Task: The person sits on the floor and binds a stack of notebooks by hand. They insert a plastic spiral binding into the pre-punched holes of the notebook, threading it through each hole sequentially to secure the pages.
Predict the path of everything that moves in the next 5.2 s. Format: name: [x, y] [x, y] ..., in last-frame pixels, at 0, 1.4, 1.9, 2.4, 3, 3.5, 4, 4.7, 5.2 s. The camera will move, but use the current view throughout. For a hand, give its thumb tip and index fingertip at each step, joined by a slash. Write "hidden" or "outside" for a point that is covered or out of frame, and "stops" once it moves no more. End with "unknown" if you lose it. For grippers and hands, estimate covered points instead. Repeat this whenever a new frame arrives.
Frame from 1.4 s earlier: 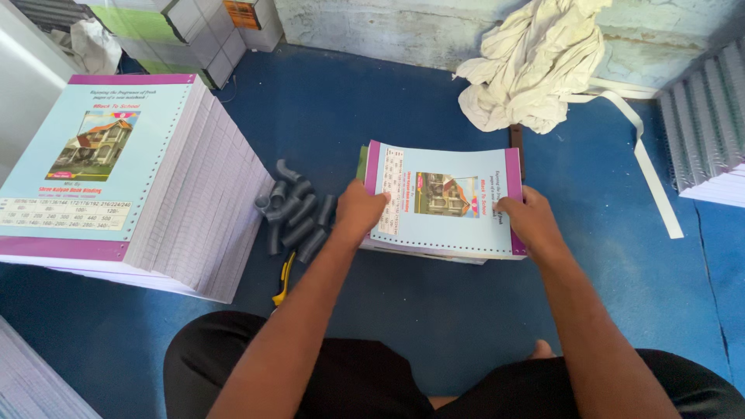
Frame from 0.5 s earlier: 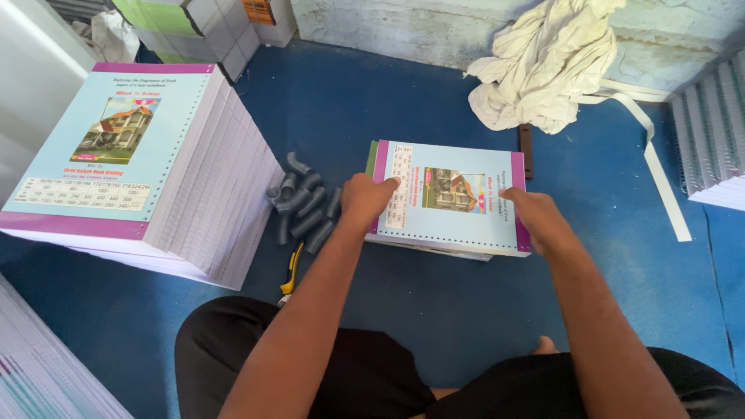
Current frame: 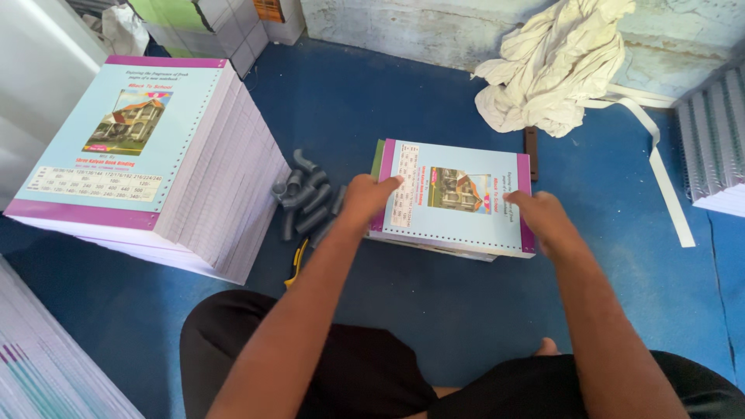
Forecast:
grey plastic spiral coil: hidden [328, 213] [383, 205] [422, 202] [427, 207] [431, 211] [427, 219] [432, 216] [430, 203]
left hand: [399, 179]/[394, 188] [335, 228]/[324, 211] [392, 218]/[385, 192] [434, 219]/[421, 189] [416, 216]/[418, 199] [440, 197]/[447, 191] [443, 208]/[438, 204] [443, 211]/[437, 205] [433, 182]/[424, 173]
right hand: [508, 196]/[516, 205] [466, 201]/[464, 194] [455, 195]/[444, 195] [456, 202]/[446, 201] [484, 192]/[481, 200] [456, 212]/[446, 204] [448, 219]/[442, 209] [444, 219]/[438, 208] [457, 199]/[450, 191]

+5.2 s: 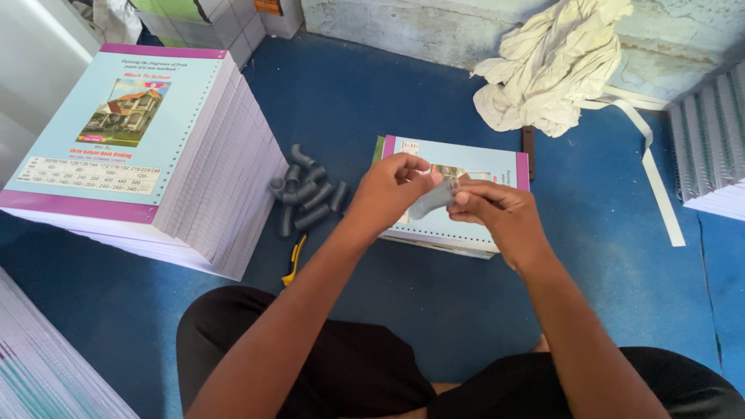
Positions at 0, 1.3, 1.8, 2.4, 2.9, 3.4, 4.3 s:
grey plastic spiral coil: [433, 199] [444, 192] [443, 192] [455, 178] [433, 170] [432, 155] [446, 157]
left hand: [437, 178]/[427, 169] [413, 203]/[411, 191] [420, 204]/[437, 182] [421, 189]/[418, 181] [386, 174]/[395, 172] [333, 148]/[337, 159] [263, 146]/[265, 148]
right hand: [461, 196]/[454, 188] [496, 179]/[486, 181] [481, 185]/[471, 185] [522, 165]/[519, 176] [547, 163]/[546, 174] [594, 160]/[595, 171] [670, 176]/[674, 186]

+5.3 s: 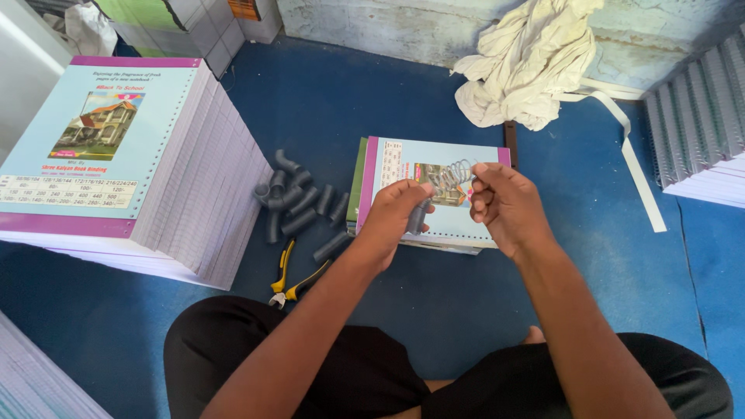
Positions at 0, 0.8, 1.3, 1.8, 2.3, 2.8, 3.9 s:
grey plastic spiral coil: [433, 187] [427, 138] [423, 147] [440, 171] [437, 179] [441, 177] [456, 177]
left hand: [428, 188]/[433, 199] [266, 130]/[274, 135] [223, 148]/[226, 147] [391, 173]/[398, 185] [430, 186]/[435, 193] [439, 197]/[442, 194] [425, 181]/[416, 181]
right hand: [482, 168]/[476, 173] [622, 150]/[624, 157] [654, 159]/[655, 166] [557, 151]/[560, 163] [499, 165]/[494, 163] [450, 190]/[447, 180] [492, 169]/[484, 171]

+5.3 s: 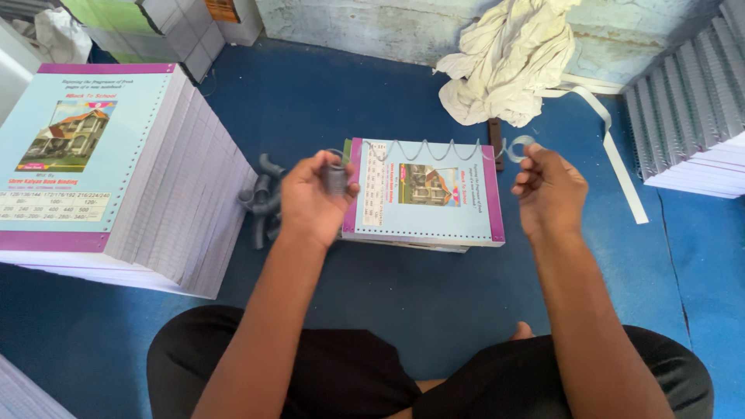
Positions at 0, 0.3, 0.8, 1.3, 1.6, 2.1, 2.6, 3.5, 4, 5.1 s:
grey plastic spiral coil: [419, 151] [416, 146] [405, 148] [445, 169] [433, 176] [425, 178] [435, 171] [450, 170] [452, 162] [428, 137]
left hand: [320, 154]/[328, 159] [280, 151]/[284, 154] [243, 160]/[248, 158] [389, 177]/[397, 185] [405, 185]/[416, 192] [409, 183]/[419, 193] [419, 188]/[429, 185] [420, 181]/[428, 191] [383, 166]/[395, 173] [163, 92]/[167, 106]
right hand: [536, 146]/[529, 151] [564, 144]/[558, 148] [574, 145]/[570, 149] [492, 154]/[485, 162] [459, 171]/[455, 170] [425, 197]/[423, 186] [433, 192]/[432, 177] [450, 181]/[451, 175] [506, 157]/[500, 166] [661, 178]/[650, 186]

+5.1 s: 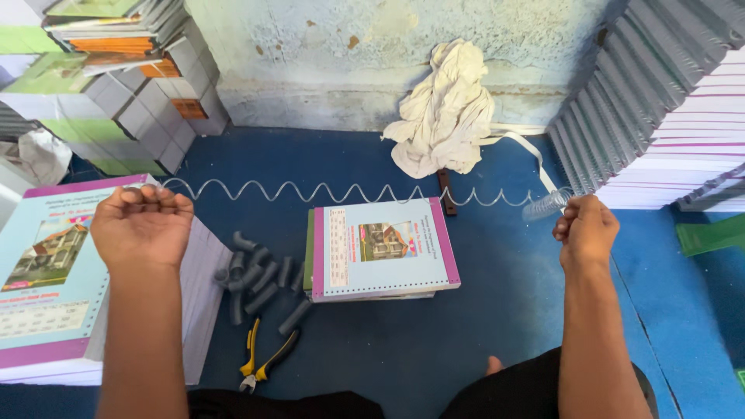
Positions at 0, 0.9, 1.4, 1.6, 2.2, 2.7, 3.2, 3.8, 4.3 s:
grey plastic spiral coil: [370, 194] [372, 203] [400, 205] [412, 217] [398, 237] [387, 239] [339, 251] [347, 276] [354, 277]
left hand: [124, 191]/[129, 203] [73, 208]/[72, 210] [259, 210]/[262, 219] [325, 228]/[331, 234] [346, 236]/[356, 245] [390, 245]/[387, 235] [331, 258]/[340, 246] [341, 294]/[348, 260] [359, 280]/[360, 269]
right hand: [580, 199]/[573, 207] [605, 208]/[596, 213] [531, 198]/[528, 209] [491, 206]/[486, 214] [411, 239]/[412, 242] [381, 270]/[377, 261] [375, 282]/[390, 286] [376, 271]/[372, 264] [375, 271]/[373, 275]

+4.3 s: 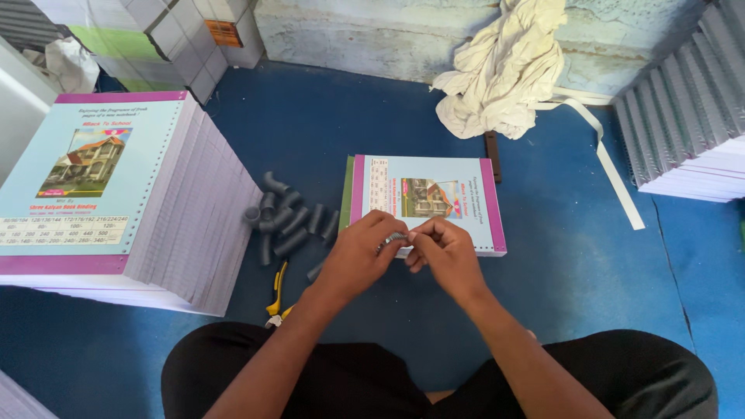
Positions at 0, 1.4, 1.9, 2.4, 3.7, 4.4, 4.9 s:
grey plastic spiral coil: [393, 239] [392, 231] [395, 239] [401, 237] [383, 228] [368, 241] [372, 247]
left hand: [401, 242]/[404, 231] [400, 241]/[404, 214] [400, 243]/[409, 230] [399, 232]/[406, 225] [393, 232]/[397, 208] [379, 251]/[382, 228] [383, 257]/[391, 232]
right hand: [415, 235]/[411, 239] [421, 228]/[413, 222] [420, 229]/[414, 238] [420, 225]/[413, 235] [406, 234]/[401, 222] [391, 244]/[387, 236] [392, 246]/[390, 247]

